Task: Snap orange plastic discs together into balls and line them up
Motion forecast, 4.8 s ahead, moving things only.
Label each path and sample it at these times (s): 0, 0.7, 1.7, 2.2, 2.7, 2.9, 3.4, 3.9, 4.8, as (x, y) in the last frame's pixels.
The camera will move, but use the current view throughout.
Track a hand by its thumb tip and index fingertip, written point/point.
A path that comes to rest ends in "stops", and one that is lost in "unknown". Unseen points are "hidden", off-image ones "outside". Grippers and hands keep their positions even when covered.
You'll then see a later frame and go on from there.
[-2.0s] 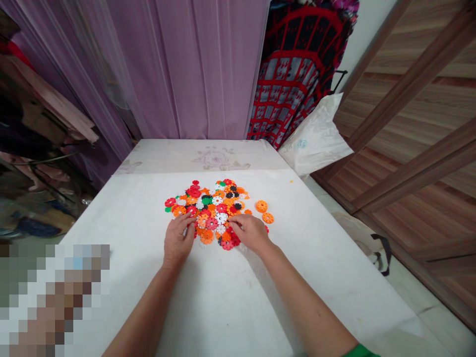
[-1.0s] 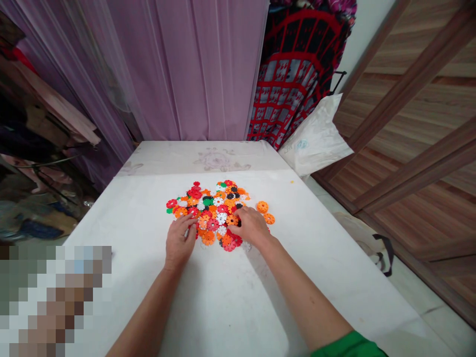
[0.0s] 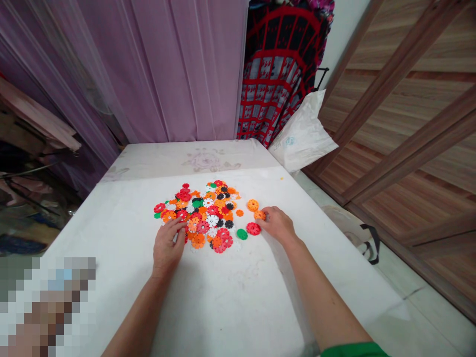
left hand: (183, 229)/(186, 225) (182, 229)/(186, 225) (214, 247)/(215, 233) (212, 247)/(214, 237) (235, 214)/(235, 207) (239, 215)/(239, 209) (241, 216)/(240, 211) (228, 213)/(229, 206) (174, 218)/(178, 213)
right hand: (259, 219)/(261, 214) (263, 214)/(263, 209) (269, 213)/(263, 212) (269, 213)/(264, 212) (267, 213)/(263, 213) (267, 213)/(262, 212) (267, 213)/(262, 213) (267, 213)/(262, 213) (266, 209)/(262, 209)

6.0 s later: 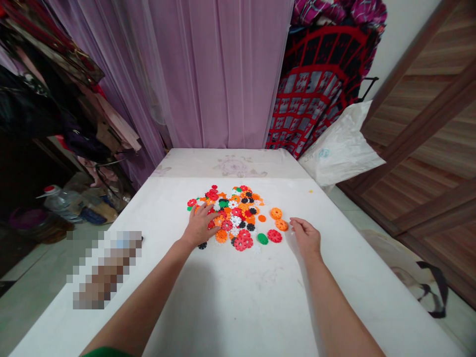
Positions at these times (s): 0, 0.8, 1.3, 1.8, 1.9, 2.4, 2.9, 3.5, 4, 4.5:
large orange plastic disc: (212, 222) (260, 210) (277, 210) stops
large orange plastic disc: (222, 236) (222, 236) (222, 236) (222, 236) (222, 236) (222, 236) (221, 235) (226, 215) (262, 220) (279, 224)
left hand: (218, 227)/(219, 215) (260, 216)/(258, 206) (278, 214)/(277, 206) (276, 216)/(275, 205) (270, 214)/(269, 204) (213, 212)/(215, 211) (224, 241)/(223, 231) (226, 219)/(225, 211) (257, 217)/(258, 218) (274, 218)/(273, 221)
right hand: (292, 221)/(289, 220) (294, 220)/(291, 219) (295, 219)/(291, 218) (295, 218)/(290, 218) (295, 219)/(291, 218) (293, 220)/(289, 219) (291, 220)/(289, 220) (292, 220)/(288, 220) (287, 220)/(285, 222) (283, 224)/(280, 227)

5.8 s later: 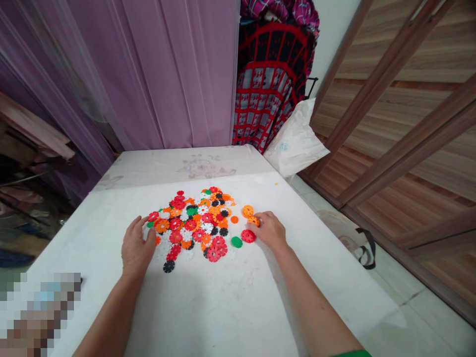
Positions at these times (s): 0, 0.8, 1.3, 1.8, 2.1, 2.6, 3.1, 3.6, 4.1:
large orange plastic disc: hidden hidden hidden hidden (222, 222) (222, 222) (222, 222) (221, 218) (251, 204)
right hand: (250, 223)/(253, 218) (252, 226)/(254, 219) (256, 224)/(258, 219) (254, 223)/(257, 218) (257, 221)/(261, 213) (230, 221)/(223, 217) (231, 220)/(225, 220) (217, 223)/(219, 216) (251, 209)/(252, 205)

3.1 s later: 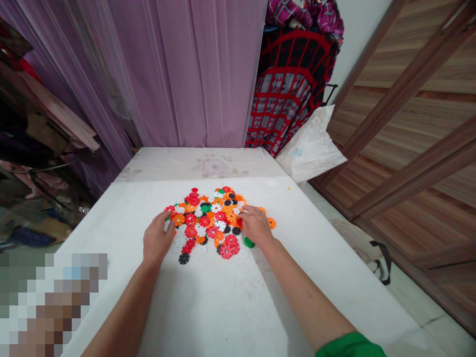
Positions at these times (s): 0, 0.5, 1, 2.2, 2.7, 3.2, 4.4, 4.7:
large orange plastic disc: (234, 220) (233, 217) (264, 206) (260, 212) (258, 213) (258, 211) (262, 214) (262, 214)
right hand: (243, 220)/(237, 220) (229, 222)/(231, 216) (264, 211)/(265, 207) (260, 218)/(256, 210) (259, 220)/(254, 210) (256, 214)/(259, 209) (239, 219)/(238, 222) (231, 224)/(236, 218)

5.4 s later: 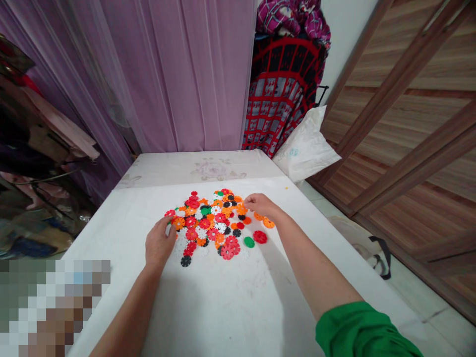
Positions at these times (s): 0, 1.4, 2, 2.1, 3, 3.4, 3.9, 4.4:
small dark orange disc: (246, 202) (269, 220) (272, 224) (272, 224) hidden hidden hidden hidden
small orange disc: hidden hidden hidden hidden (220, 238) (219, 237) (242, 221) (247, 217)
right hand: (245, 206)/(243, 207) (264, 227)/(266, 217) (268, 232)/(265, 222) (266, 232)/(265, 221) (219, 241)/(223, 236) (218, 241)/(221, 237) (239, 226)/(240, 221) (247, 221)/(247, 218)

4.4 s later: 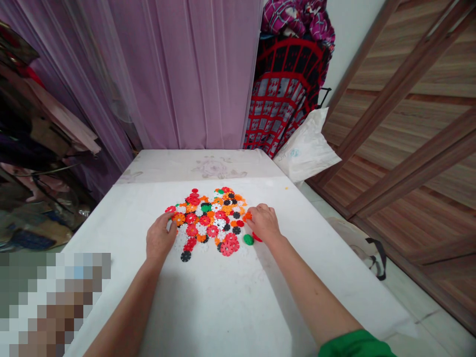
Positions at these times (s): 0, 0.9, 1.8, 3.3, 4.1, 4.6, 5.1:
right hand: (247, 219)/(248, 216) (248, 224)/(247, 219) (259, 222)/(253, 223) (241, 224)/(239, 225) (256, 204)/(254, 207) (251, 209)/(250, 213) (247, 207)/(246, 213)

